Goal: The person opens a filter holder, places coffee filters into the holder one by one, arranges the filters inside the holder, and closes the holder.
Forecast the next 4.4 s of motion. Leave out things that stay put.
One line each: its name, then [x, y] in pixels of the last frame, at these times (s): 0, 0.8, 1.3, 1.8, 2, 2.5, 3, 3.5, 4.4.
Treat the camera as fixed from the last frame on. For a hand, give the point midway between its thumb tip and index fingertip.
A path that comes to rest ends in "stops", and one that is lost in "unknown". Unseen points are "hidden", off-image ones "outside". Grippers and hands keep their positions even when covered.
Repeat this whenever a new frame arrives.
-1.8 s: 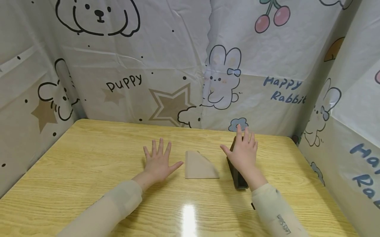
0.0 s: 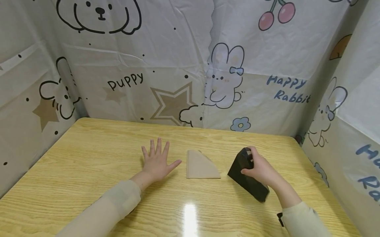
black filter holder with translucent lid: [247, 176] [233, 182] [212, 181] [205, 176] [204, 176] [205, 175] [205, 175] [199, 174] [199, 174]
right hand: [237, 157] [221, 170] [200, 171] [195, 169] [196, 169] [197, 169] [196, 170] [192, 164] [198, 158]

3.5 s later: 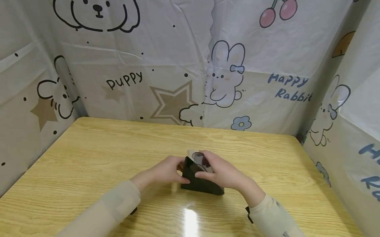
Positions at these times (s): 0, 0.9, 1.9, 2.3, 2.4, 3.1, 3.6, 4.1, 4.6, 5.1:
black filter holder with translucent lid: [199, 176] [198, 176] [194, 174] [193, 173] [192, 173] [189, 172] [186, 170] [185, 169] [183, 169] [181, 169]
left hand: [188, 174] [187, 176] [181, 174] [177, 174] [177, 174] [173, 170] [169, 168] [167, 167] [164, 167] [161, 166]
right hand: [191, 164] [197, 158] [202, 156] [205, 155] [205, 155] [209, 158] [210, 158] [212, 158] [212, 160] [213, 161]

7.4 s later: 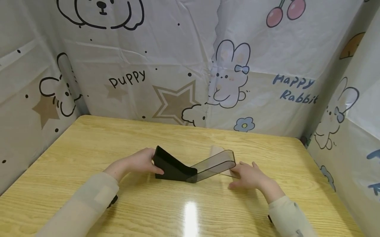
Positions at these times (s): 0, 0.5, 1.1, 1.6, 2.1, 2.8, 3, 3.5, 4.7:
brown paper coffee filter: [221, 163] [235, 168] [238, 174] [240, 177] [240, 178] [242, 178] [243, 177] [247, 172] [263, 149]
left hand: [163, 168] [164, 168] [165, 166] [168, 164] stops
right hand: [223, 174] [237, 174] [243, 177] [244, 178] [242, 172] [242, 170] [243, 169] [246, 164] [264, 145]

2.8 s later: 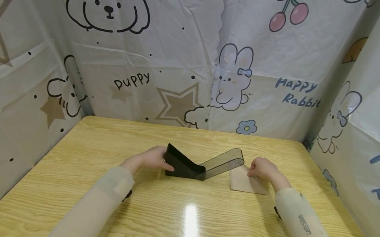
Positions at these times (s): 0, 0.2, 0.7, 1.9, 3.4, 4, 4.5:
brown paper coffee filter: [244, 180] [245, 180] [250, 174] [265, 151] [226, 130] [210, 133] [203, 139]
right hand: [244, 172] [245, 172] [248, 166] [266, 148] [233, 129] [217, 132] [208, 136]

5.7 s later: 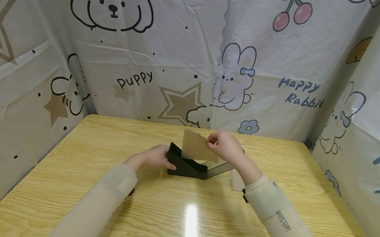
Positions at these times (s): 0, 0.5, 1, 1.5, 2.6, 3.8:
brown paper coffee filter: [198, 146] [195, 151] [192, 154] [190, 156] [186, 157] [188, 159]
brown paper coffee filter: [237, 182] [237, 182] [237, 182] [237, 182] [237, 182] [247, 181]
right hand: [202, 144] [199, 148] [196, 151] [194, 153] [190, 156] [243, 169]

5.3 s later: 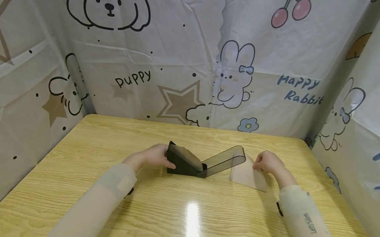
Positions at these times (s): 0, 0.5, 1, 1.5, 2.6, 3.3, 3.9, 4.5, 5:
brown paper coffee filter: [248, 174] [251, 171] [258, 161] [262, 139] [237, 129] [210, 136] [202, 140] [196, 143] [193, 148]
right hand: [249, 165] [251, 162] [256, 152] [266, 135] [245, 127] [217, 134] [208, 137] [202, 141] [197, 145]

